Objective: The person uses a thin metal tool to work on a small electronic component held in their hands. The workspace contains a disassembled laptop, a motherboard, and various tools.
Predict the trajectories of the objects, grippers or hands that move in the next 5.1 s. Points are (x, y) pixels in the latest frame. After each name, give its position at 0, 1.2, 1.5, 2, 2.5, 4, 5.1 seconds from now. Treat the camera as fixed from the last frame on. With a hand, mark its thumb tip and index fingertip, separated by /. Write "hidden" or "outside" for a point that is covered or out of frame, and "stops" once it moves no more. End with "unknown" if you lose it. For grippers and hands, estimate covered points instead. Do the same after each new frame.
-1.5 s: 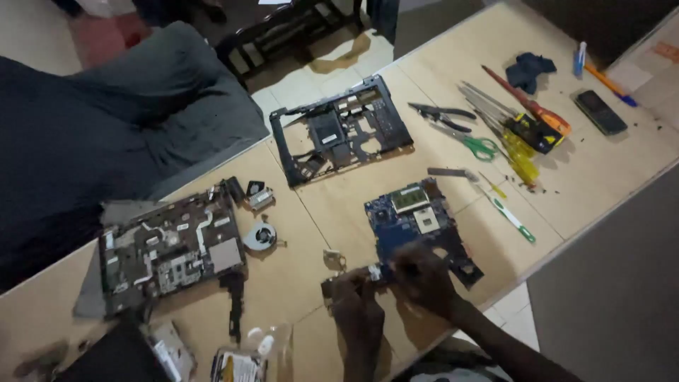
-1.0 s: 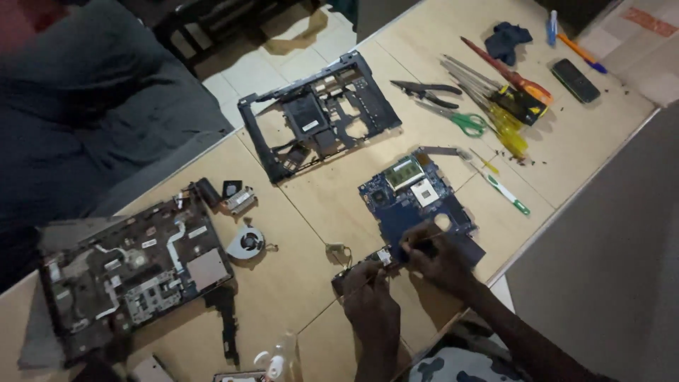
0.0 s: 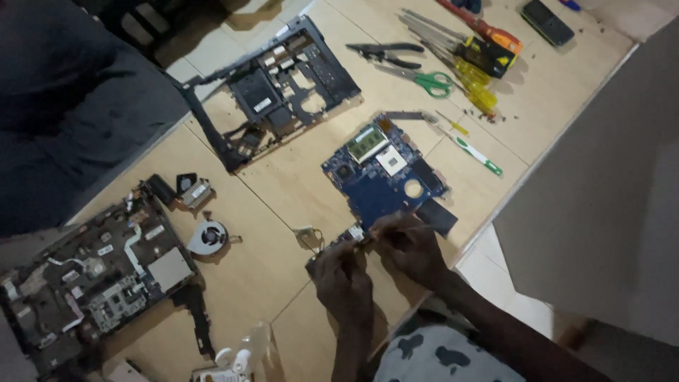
thin dark metal tool: (334, 262) (325, 267) (324, 268) (321, 264) (323, 260) (333, 226) (326, 226)
left hand: (346, 252)/(353, 245) (347, 243)/(343, 241) (344, 244)/(343, 249) (343, 241)/(343, 245) (339, 240)/(346, 250) (354, 237)/(346, 232) (342, 237)/(344, 229)

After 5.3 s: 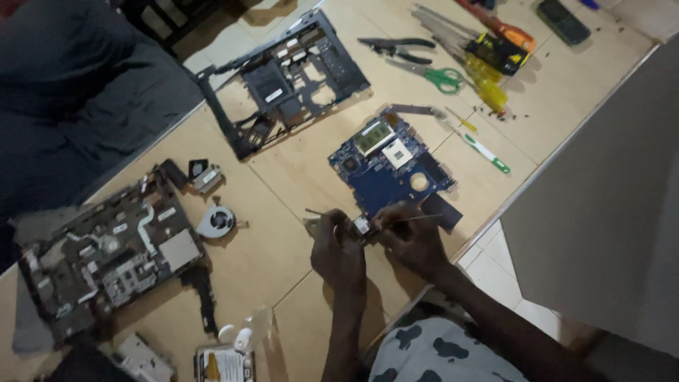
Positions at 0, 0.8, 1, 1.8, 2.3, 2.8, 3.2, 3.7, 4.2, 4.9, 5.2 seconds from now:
thin silver metal tool: (406, 220) (403, 219) (404, 219) (414, 228) (412, 248) (411, 241) (413, 245) (408, 252) (413, 249) stops
left hand: (341, 225)/(343, 219) (351, 234)/(352, 228) (353, 235)/(351, 227) (371, 235)/(361, 229) (376, 234)/(368, 232) (377, 237)/(367, 236) (369, 246)/(368, 233) (377, 238)/(368, 232) (374, 238)/(368, 231) (374, 233)/(371, 235) (372, 249)/(366, 234)
right hand: (375, 229)/(378, 224) (378, 226)/(385, 228) (379, 225)/(384, 223) (386, 235)/(392, 232) (376, 238)/(378, 241) (385, 240)/(391, 244) (392, 247)/(392, 249) (377, 244)/(379, 250) (384, 248)/(388, 252) (376, 251)/(379, 245) (387, 249)/(395, 248)

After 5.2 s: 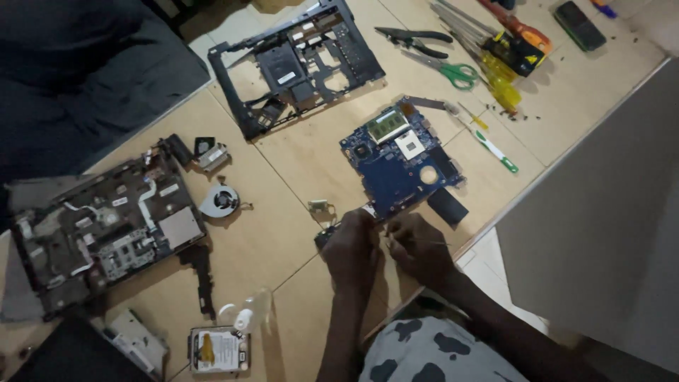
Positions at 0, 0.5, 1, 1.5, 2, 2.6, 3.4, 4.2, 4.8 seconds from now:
thin silver metal tool: (418, 241) (414, 238) (410, 253) (413, 246) (410, 249) (409, 241) stops
left hand: (374, 239)/(371, 223) (369, 224)/(365, 218) (368, 221)/(365, 214) (368, 218)/(364, 215) (367, 219)/(365, 217) (367, 219)/(364, 218) (366, 220)/(363, 219) (366, 216)/(363, 216) (361, 217)/(361, 215)
right hand: (391, 239)/(398, 239) (387, 230)/(395, 231) (382, 229)/(390, 234) (384, 236)/(388, 236) (371, 231)/(380, 228) (383, 232)/(391, 233) (382, 230)/(392, 235) (381, 227)/(389, 232) (378, 230)/(379, 231)

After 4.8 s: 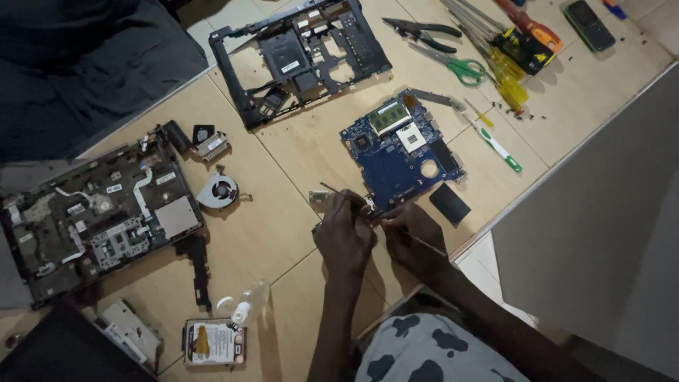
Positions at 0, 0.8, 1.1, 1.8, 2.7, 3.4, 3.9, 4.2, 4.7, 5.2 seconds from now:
thin silver metal tool: (413, 237) (412, 244) (416, 237) (413, 239) (448, 224) (456, 208) (463, 188) (434, 191) (411, 194) (406, 203)
thin dark metal tool: (342, 193) (342, 194) (341, 193) (340, 194) (327, 221) (344, 266) (342, 275) (308, 236) (329, 221) (331, 222)
left hand: (366, 212)/(366, 210) (369, 210)/(366, 209) (369, 211)/(366, 208) (366, 214)/(365, 210) (353, 242)/(356, 237) (360, 269)/(362, 270) (354, 276)/(360, 277) (345, 243)/(343, 239) (351, 214)/(346, 208) (352, 218)/(346, 212)
right hand: (381, 225)/(382, 226) (377, 226)/(376, 222) (387, 226)/(393, 229) (376, 222)/(384, 223) (417, 226)/(419, 227) (432, 214)/(428, 218) (433, 197)/(432, 202) (406, 206)/(409, 202) (379, 198)/(386, 196) (375, 206)/(381, 204)

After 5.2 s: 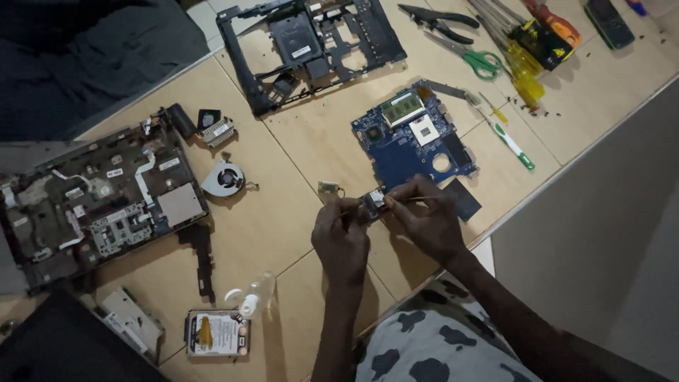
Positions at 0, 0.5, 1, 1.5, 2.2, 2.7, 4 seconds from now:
thin silver metal tool: (419, 198) (398, 239) (391, 243) (393, 247) (390, 250) (391, 247) (394, 238)
right hand: (386, 200)/(393, 198) (378, 220)/(392, 232) (379, 220)/(389, 233) (372, 224)/(390, 242) (377, 218)/(393, 241) (380, 219)/(396, 239) (377, 211)/(388, 226)

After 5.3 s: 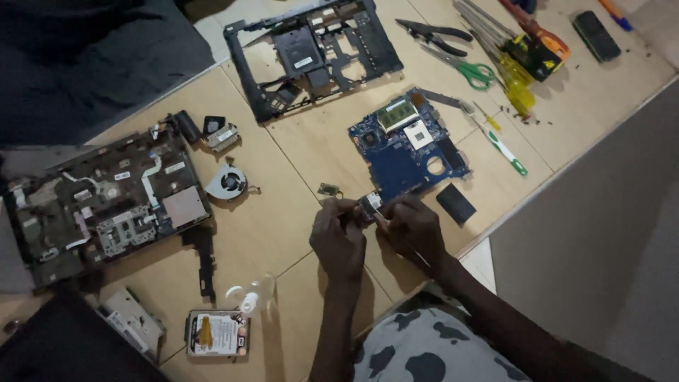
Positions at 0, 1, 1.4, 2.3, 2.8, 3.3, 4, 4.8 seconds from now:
thin silver metal tool: (404, 239) (408, 241) (418, 236) (440, 216) (431, 218) (421, 187) (393, 186) (391, 180)
thin dark metal tool: (339, 216) (338, 218) (336, 215) (344, 196) (352, 187) stops
left hand: (354, 212)/(355, 208) (356, 213)/(354, 212) (356, 214)/(354, 209) (372, 190)/(368, 191) (373, 188)/(371, 186) (366, 195)/(370, 189) stops
right hand: (379, 215)/(397, 230) (374, 212)/(395, 232) (377, 210)/(396, 231) (419, 201)/(417, 200) (414, 208)/(409, 200) (406, 174)/(399, 175) (391, 176)/(389, 170) (391, 176)/(381, 177)

